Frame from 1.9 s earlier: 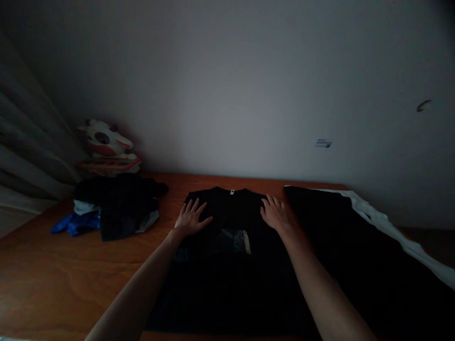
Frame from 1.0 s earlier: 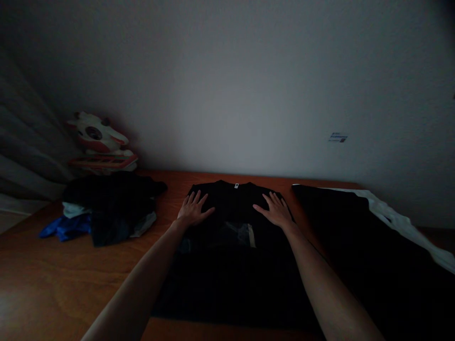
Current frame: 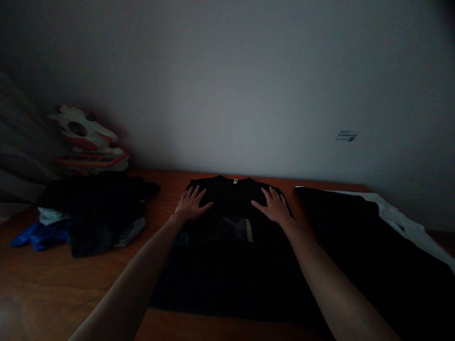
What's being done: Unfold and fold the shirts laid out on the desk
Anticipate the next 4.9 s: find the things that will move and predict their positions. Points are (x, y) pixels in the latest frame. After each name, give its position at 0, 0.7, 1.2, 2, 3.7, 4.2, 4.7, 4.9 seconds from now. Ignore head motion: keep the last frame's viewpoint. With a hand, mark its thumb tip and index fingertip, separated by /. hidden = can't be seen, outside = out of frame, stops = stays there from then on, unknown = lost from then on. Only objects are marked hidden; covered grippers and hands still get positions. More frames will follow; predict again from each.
black T-shirt with grey graphic and white neck tag: (234, 242) (234, 242) (234, 242) (234, 242) (227, 263) stops
left hand: (212, 203)/(205, 189) (209, 200)/(203, 187) (200, 223)/(199, 219) (135, 337)/(144, 301) unknown
right hand: (253, 201)/(263, 189) (259, 243)/(268, 226) (259, 241)/(270, 225) outside/(308, 339) (335, 281)/(326, 250) (339, 293)/(327, 278) (345, 318)/(338, 303) outside/(339, 336)

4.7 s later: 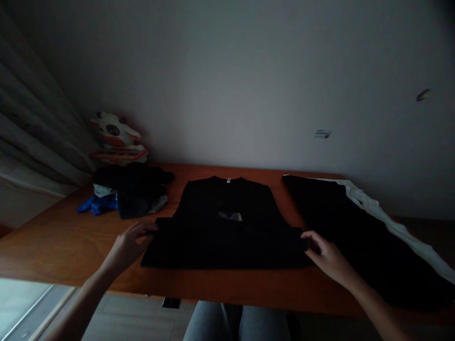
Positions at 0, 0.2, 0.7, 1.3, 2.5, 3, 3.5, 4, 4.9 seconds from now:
black T-shirt with grey graphic and white neck tag: (227, 227) (228, 228) (229, 244) (229, 244) (228, 245) stops
left hand: (158, 233)/(157, 229) (161, 246)/(160, 244) (146, 244)/(151, 238) (189, 252)/(193, 245) (182, 256)/(187, 257) (176, 255)/(182, 259) (170, 260)/(178, 265) (147, 260)/(165, 246) (138, 255)/(144, 247)
right hand: (301, 244)/(300, 240) (303, 263)/(299, 257) (319, 264)/(311, 259) (296, 274)/(292, 268) (310, 267)/(312, 267) (316, 269)/(311, 266) (315, 289)/(300, 276) (314, 284)/(303, 276) (322, 272)/(311, 263)

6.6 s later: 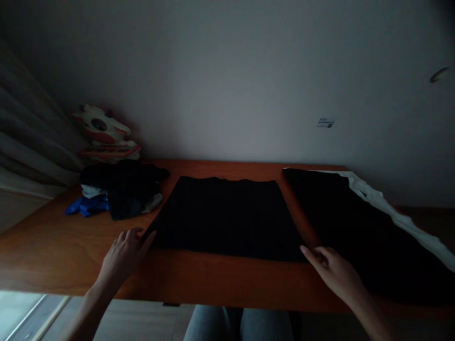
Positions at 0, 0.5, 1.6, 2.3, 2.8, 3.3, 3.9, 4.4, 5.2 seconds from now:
black T-shirt with grey graphic and white neck tag: (227, 218) (226, 241) (223, 239) (268, 231) (383, 234) (332, 229) stops
left hand: (153, 236)/(145, 234) (136, 259)/(131, 259) (184, 200)/(178, 198) (220, 168)/(217, 167) (341, 180)/(347, 172) (235, 214)/(239, 210) (205, 205)/(205, 200) (200, 204)/(199, 200) (113, 189)/(100, 183)
right hand: (305, 250)/(312, 262) (320, 278)/(323, 277) (273, 209)/(275, 202) (321, 231)/(309, 221) (441, 267)/(450, 266) (327, 238)/(322, 232) (241, 210)/(239, 208) (242, 211)/(243, 208) (244, 211)/(244, 209)

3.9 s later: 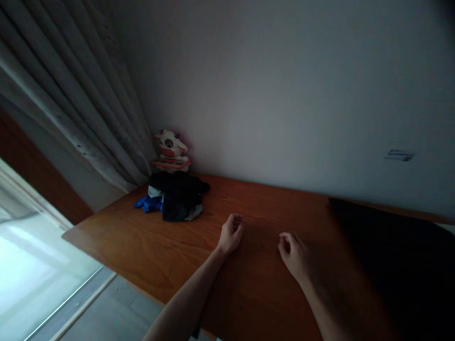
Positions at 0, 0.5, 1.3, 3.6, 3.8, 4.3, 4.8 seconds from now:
black T-shirt with white and pink chest logo: (179, 193) (179, 193) (178, 194) (272, 238) (271, 239) (269, 238) (268, 259)
left hand: (243, 224)/(243, 219) (238, 222)/(237, 217) (170, 192)/(162, 186) (253, 221)/(252, 224) (250, 215)/(249, 222) (259, 238)/(266, 239) (260, 240)/(259, 217)

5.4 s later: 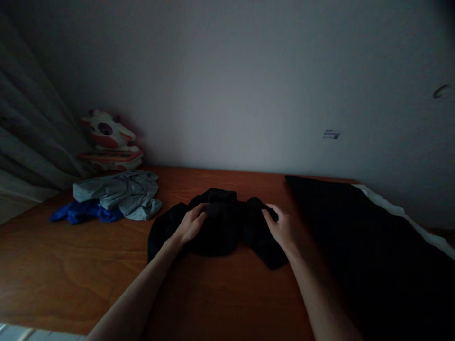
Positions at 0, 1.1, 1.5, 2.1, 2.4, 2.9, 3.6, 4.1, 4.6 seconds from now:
black T-shirt with white and pink chest logo: (222, 227) (220, 226) (218, 230) (219, 221) (217, 224) (217, 227) (220, 213) (223, 213) (216, 219)
left hand: (208, 213)/(212, 208) (157, 190)/(161, 196) (196, 215)/(200, 193) (188, 169)/(195, 175) (183, 185)/(186, 191) (178, 187)/(182, 187) (202, 249)/(199, 228) (202, 234)/(207, 234) unknown
right hand: (264, 210)/(263, 207) (291, 200)/(290, 201) (272, 210)/(275, 213) (291, 193)/(289, 193) (304, 195)/(304, 202) (283, 203)/(284, 194) (263, 231)/(271, 220) (249, 237)/(250, 238) (261, 236)/(261, 235)

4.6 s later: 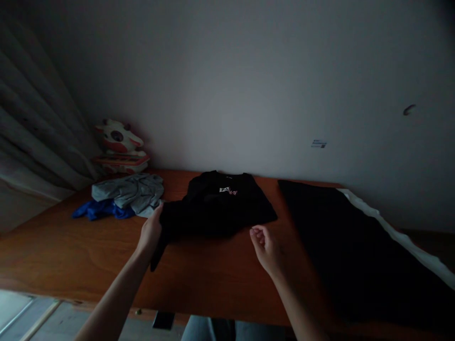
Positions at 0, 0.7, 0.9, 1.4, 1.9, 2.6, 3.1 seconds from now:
black T-shirt with white and pink chest logo: (215, 217) (207, 224) (206, 224) (207, 224) (210, 224) (223, 236) (223, 241)
right hand: (252, 230)/(252, 230) (237, 210)/(239, 204) (233, 209)/(230, 200) (234, 210)/(235, 198) (252, 218)/(249, 213) (290, 272)/(290, 267) (306, 307)/(306, 296)

